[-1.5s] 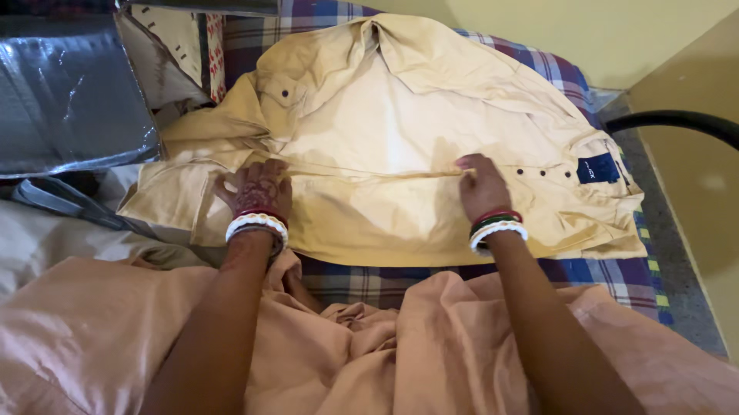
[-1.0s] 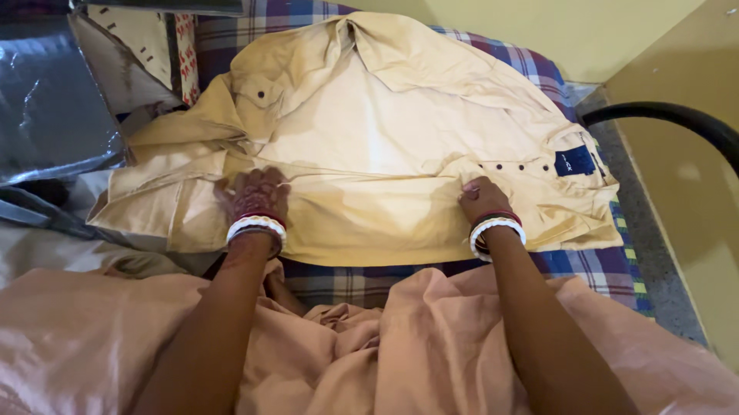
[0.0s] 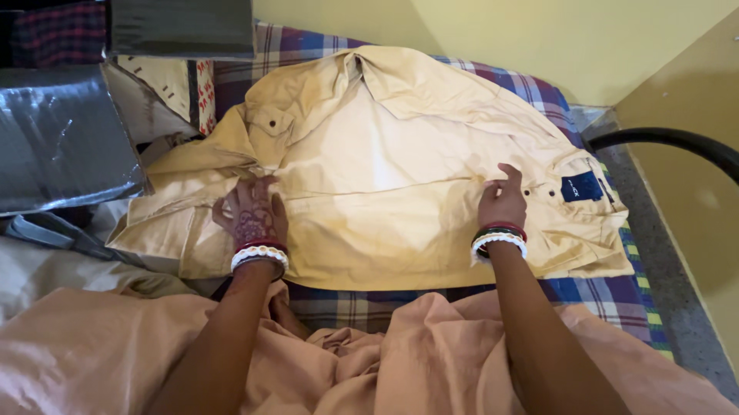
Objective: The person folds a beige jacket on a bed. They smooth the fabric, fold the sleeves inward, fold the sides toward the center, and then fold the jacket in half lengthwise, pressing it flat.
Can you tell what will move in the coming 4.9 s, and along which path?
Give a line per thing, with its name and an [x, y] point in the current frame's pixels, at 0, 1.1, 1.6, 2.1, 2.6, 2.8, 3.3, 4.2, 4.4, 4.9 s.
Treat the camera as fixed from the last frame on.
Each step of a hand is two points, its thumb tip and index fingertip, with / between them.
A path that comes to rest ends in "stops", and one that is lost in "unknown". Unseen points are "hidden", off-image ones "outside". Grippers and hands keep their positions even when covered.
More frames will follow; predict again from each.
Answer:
beige jacket: [379, 179] [374, 176] [394, 178] [386, 174] [381, 179] [380, 178] [384, 172] stops
left hand: [278, 199]/[273, 183] [305, 230]/[304, 205] [212, 202]/[210, 183] [176, 190]/[164, 161] [354, 242]/[358, 208] [350, 242]/[355, 213] [335, 225]/[332, 192] [377, 243]/[378, 210] [379, 247]/[386, 216] [346, 218]/[335, 190]
right hand: [491, 186]/[496, 170] [399, 230]/[389, 207] [377, 228]/[368, 200] [376, 228]/[369, 195] [358, 247]/[356, 215] [395, 238]/[398, 205] [382, 237]/[386, 207] [398, 228]/[401, 201] [411, 224]/[416, 195] [397, 229]/[400, 199]

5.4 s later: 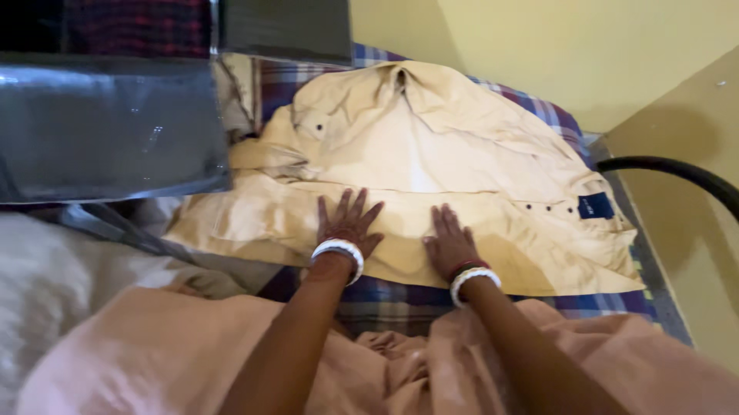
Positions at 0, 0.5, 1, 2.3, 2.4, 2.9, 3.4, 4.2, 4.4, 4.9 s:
beige jacket: [416, 184] [428, 179] [429, 183] [421, 190] [422, 193] [407, 200] [421, 198] [416, 198] [416, 193] [414, 186]
left hand: [380, 236]/[380, 202] [375, 235]/[376, 203] [393, 250]/[393, 232] [345, 280]/[350, 274] [368, 270]/[367, 265] [345, 245]/[345, 238] [412, 253]/[420, 227] [394, 239]/[398, 215] [362, 226]/[360, 198] [435, 244]/[439, 212]
right hand: [426, 239]/[435, 207] [444, 233]/[452, 203] [458, 236]/[445, 212] [462, 234]/[454, 227] [460, 243]/[452, 229] [478, 250]/[490, 224] [446, 259]/[454, 228] [444, 244]/[455, 217] [467, 248]/[476, 220] [441, 250]/[449, 218]

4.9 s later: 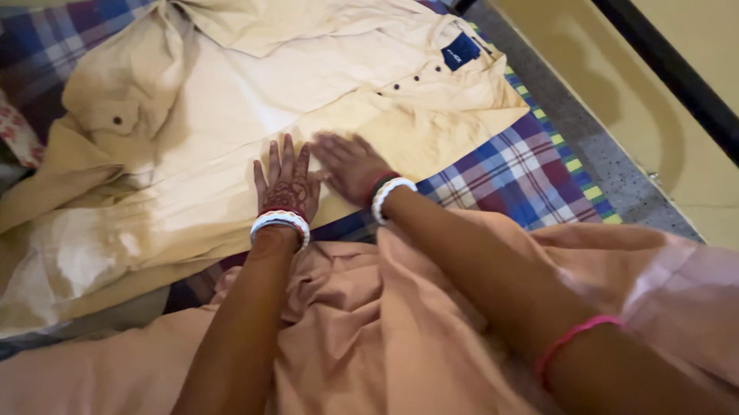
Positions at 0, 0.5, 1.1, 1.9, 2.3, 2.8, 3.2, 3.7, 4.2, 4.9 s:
beige jacket: [260, 129] [276, 130] [281, 124] [280, 124] [294, 123] [295, 123] [301, 125] [293, 120] [292, 115] [290, 125]
left hand: [316, 178]/[304, 144] [269, 171]/[243, 139] [389, 154]/[381, 119] [430, 141]/[427, 111] [443, 126]/[443, 114] [448, 120]/[445, 113] [453, 142]/[446, 111] [390, 119]/[386, 103] [390, 107]/[370, 106] [451, 158]/[445, 123]
right hand: [326, 181]/[317, 144] [393, 138]/[396, 104] [453, 123]/[446, 96] [494, 127]/[490, 120] [492, 128]/[488, 127] [504, 126]/[511, 123] [436, 102]/[435, 85] [455, 113]/[452, 90] stops

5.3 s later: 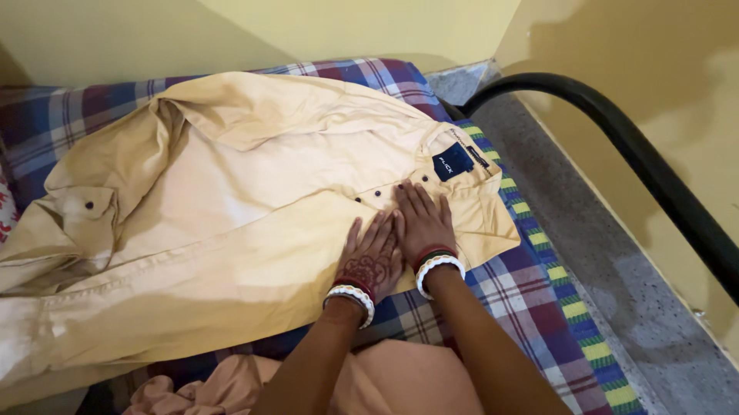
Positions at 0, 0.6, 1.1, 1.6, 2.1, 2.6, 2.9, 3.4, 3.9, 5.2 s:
beige jacket: [245, 217] [239, 212] [236, 218] [231, 213] [231, 221] [231, 207] stops
left hand: [399, 258]/[396, 220] [364, 250]/[366, 216] [352, 256]/[345, 220] [294, 261]/[297, 226] [295, 261]/[286, 228] [166, 258]/[152, 226] [218, 256]/[202, 222] [204, 277]/[194, 244] [186, 278]/[176, 247] [179, 278]/[170, 247]
right hand: [397, 215]/[399, 188] [413, 223]/[419, 194] [349, 256]/[347, 219] [347, 249]/[347, 215] [301, 266]/[300, 227] [351, 239]/[359, 201] [280, 254]/[279, 216] [283, 255]/[285, 217] [249, 266]/[248, 229] [289, 233]/[296, 198]

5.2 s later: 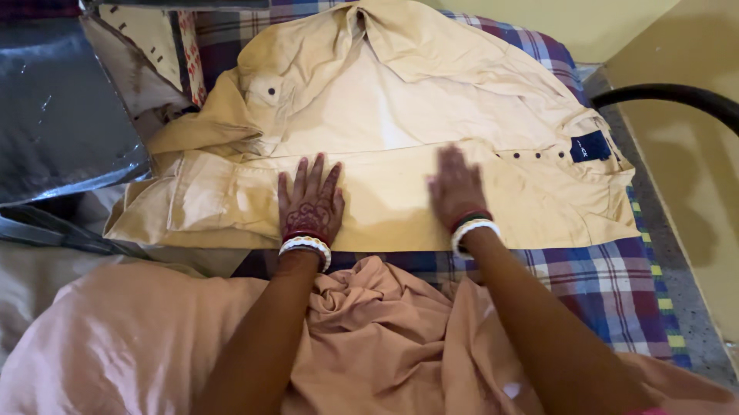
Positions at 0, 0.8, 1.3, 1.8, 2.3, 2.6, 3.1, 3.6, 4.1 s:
beige jacket: [390, 138] [388, 137] [390, 141] [377, 146] [374, 146] [378, 143] [363, 143] [372, 148] [370, 150]
left hand: [339, 192]/[337, 162] [336, 191]/[334, 161] [333, 191]/[326, 162] [267, 188]/[254, 152] [221, 170]/[214, 139] [180, 168]/[164, 155] [131, 166]/[115, 159] [139, 169]/[127, 155] [209, 181]/[202, 143]
right hand: [430, 180]/[442, 150] [443, 193]/[458, 161] [338, 212]/[335, 179] [289, 208]/[292, 169] [295, 203]/[299, 164] [249, 229]/[238, 184] [222, 237]/[204, 194] [217, 239]/[198, 209] [248, 214]/[236, 171]

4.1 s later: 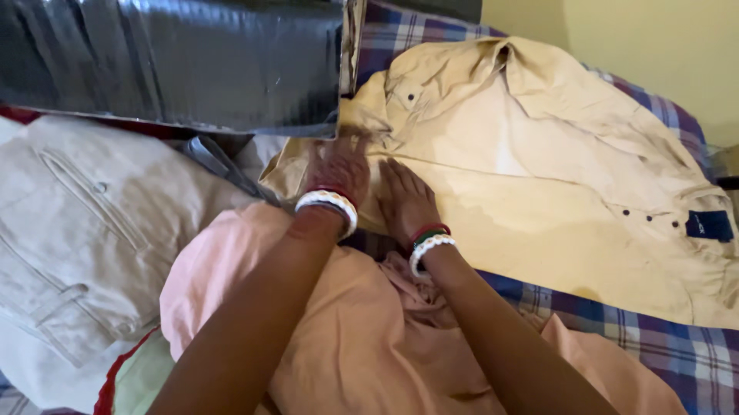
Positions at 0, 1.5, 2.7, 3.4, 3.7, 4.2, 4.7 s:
beige jacket: [508, 176] [521, 183] [523, 168] [526, 174] [523, 183] [534, 189] [526, 186]
left hand: [357, 165]/[362, 133] [491, 140]/[491, 110] [493, 57]/[500, 19] [527, 74]/[539, 40] [543, 111]/[542, 105] [563, 125]/[562, 117] [461, 134]/[463, 104]
right hand: [381, 201]/[385, 162] [538, 134]/[548, 111] [586, 68]/[593, 65] [578, 88]/[563, 102] [569, 83]/[544, 108] [560, 105]/[558, 107] [667, 129]/[680, 116]

